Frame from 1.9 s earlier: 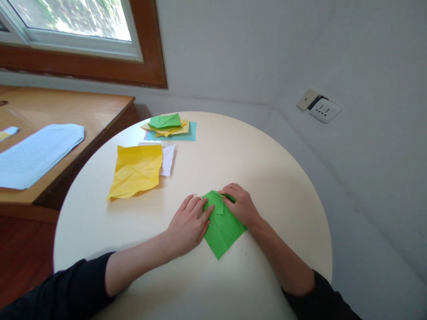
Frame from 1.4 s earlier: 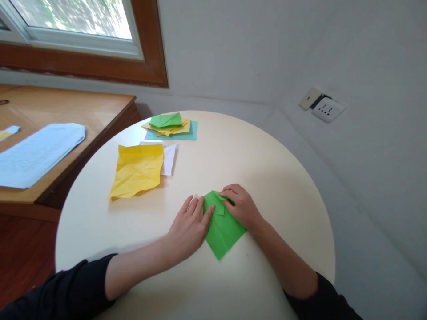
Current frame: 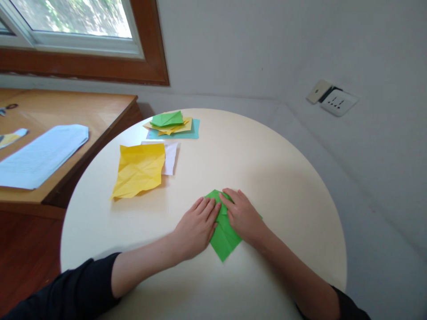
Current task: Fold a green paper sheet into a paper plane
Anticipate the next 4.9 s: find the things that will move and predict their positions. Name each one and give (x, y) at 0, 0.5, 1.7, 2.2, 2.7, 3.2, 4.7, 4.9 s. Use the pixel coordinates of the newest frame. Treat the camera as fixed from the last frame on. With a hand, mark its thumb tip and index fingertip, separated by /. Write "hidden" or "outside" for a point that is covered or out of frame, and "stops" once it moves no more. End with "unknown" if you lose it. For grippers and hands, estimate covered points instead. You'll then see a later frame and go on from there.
left hand: (218, 223)/(221, 206) (218, 223)/(222, 205) (213, 221)/(220, 205) (211, 218)/(221, 205) (213, 218)/(220, 201) stops
right hand: (230, 206)/(217, 197) (226, 204)/(216, 193) (258, 216)/(245, 203) (230, 212)/(223, 209) (226, 208)/(220, 205) (234, 206)/(218, 202) (231, 205)/(218, 198) (231, 204)/(217, 194)

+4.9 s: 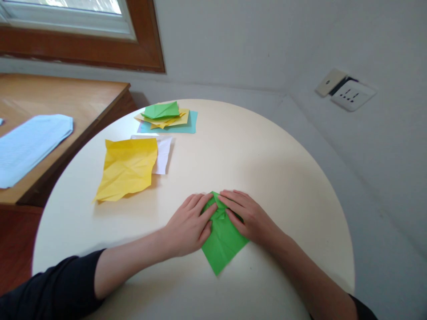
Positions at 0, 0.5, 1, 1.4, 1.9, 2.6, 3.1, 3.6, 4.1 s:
left hand: (211, 222)/(219, 207) (213, 221)/(221, 205) (212, 222)/(221, 206) (213, 222)/(220, 204) (212, 221)/(218, 205) (213, 219)/(218, 198) (214, 218)/(216, 196) (212, 217)/(214, 206) (212, 218)/(215, 205)
right hand: (229, 209)/(213, 198) (230, 205)/(217, 196) (228, 199)/(220, 190) (227, 197)/(219, 193) (227, 200)/(218, 197) (227, 203)/(218, 197) (228, 204)/(217, 198) stops

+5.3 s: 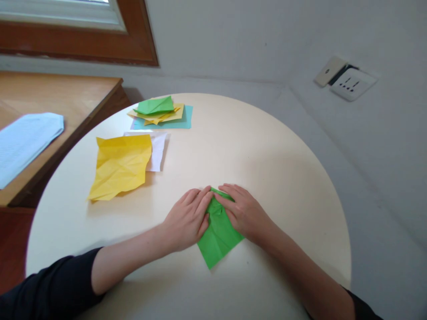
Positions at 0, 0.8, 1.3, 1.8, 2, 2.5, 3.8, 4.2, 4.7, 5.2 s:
green folded paper sheet: (217, 228) (218, 228) (219, 228) (221, 227) (219, 229) (216, 228) (216, 228) (218, 226) (219, 224) (221, 212)
left hand: (208, 214)/(213, 195) (209, 214)/(215, 192) (210, 215)/(215, 193) (209, 215)/(214, 193) (210, 215)/(215, 194) (208, 215)/(217, 198) (205, 214)/(218, 208) (203, 213)/(214, 205) (200, 212)/(212, 204) (205, 219)/(210, 199)
right hand: (225, 202)/(212, 196) (229, 207)/(211, 196) (237, 210)/(222, 204) (253, 207)/(241, 214) (230, 211)/(221, 209) (219, 205)/(217, 210) (222, 203)/(216, 205) (227, 199)/(221, 201) (233, 196)/(224, 201) (221, 210)/(209, 210)

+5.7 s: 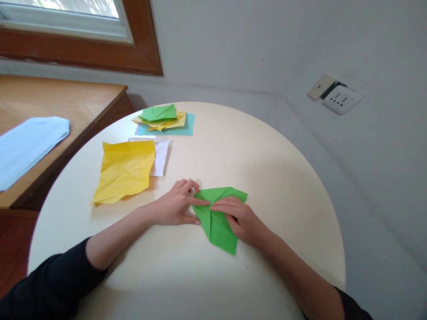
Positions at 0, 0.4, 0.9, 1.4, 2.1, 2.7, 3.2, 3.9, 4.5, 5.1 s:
green folded paper sheet: (221, 216) (223, 208) (226, 203) (227, 198) (224, 198) (226, 199) (232, 205) (229, 204) (224, 208) (210, 242)
left hand: (201, 224)/(210, 204) (204, 214)/(211, 204) (203, 199)/(200, 206) (209, 189)/(204, 194) (210, 192)/(205, 188) (198, 194)/(207, 188) (211, 232)/(214, 216) (212, 238)/(213, 217) (203, 231)/(207, 214) (197, 228)/(199, 219)
right hand: (225, 210)/(210, 212) (226, 205)/(211, 206) (249, 198)/(226, 183) (229, 197)/(231, 178) (224, 204)/(213, 194) (207, 215)/(207, 196) (217, 209)/(213, 195) (219, 204)/(220, 187) (220, 208)/(215, 192) (209, 225)/(209, 220)

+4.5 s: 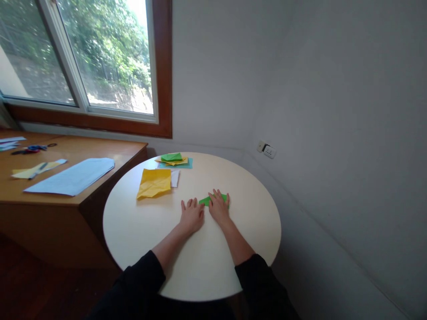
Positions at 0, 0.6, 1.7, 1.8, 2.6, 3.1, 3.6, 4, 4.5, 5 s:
green folded paper sheet: (213, 200) (206, 220) (201, 218) (200, 217) (195, 216) (195, 218) (194, 215) (195, 215) (186, 211) (185, 217)
left hand: (202, 211)/(204, 205) (199, 207)/(199, 206) (198, 220)/(203, 218) (195, 216)/(199, 218) (189, 211)/(189, 215) (188, 212)/(188, 215) (186, 211)/(187, 214) (184, 213)/(187, 214) (199, 218)/(203, 217) (196, 216)/(197, 218)
right hand: (211, 201)/(208, 194) (205, 208)/(205, 208) (206, 214)/(201, 212) (205, 214)/(202, 212) (203, 212)/(202, 213) (203, 213)/(203, 215) (205, 212)/(203, 211) (204, 213)/(202, 212) (201, 215)/(199, 216) (202, 218)/(198, 217)

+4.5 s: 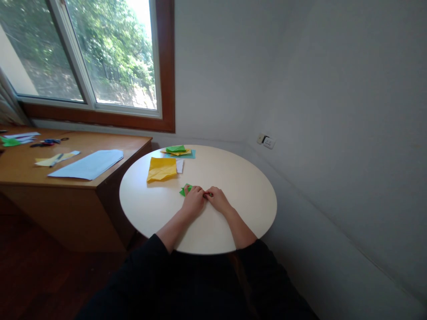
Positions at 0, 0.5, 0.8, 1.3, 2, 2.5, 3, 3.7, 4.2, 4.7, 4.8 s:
left hand: (203, 196)/(207, 196) (201, 194)/(201, 197) (200, 193)/(200, 195) (200, 191)/(199, 192) (203, 195)/(198, 192) (202, 196)/(199, 191) (202, 193)/(204, 196) (205, 201)/(203, 193) (203, 200)/(202, 192) stops
right hand: (205, 195)/(203, 196) (205, 197)/(202, 196) (207, 194)/(205, 195) (206, 193)/(206, 195) (204, 193)/(206, 196) (204, 194)/(207, 196) (205, 194)/(206, 194) (208, 192)/(206, 193) (213, 190)/(207, 191) (200, 199)/(201, 193) (200, 199)/(201, 194)

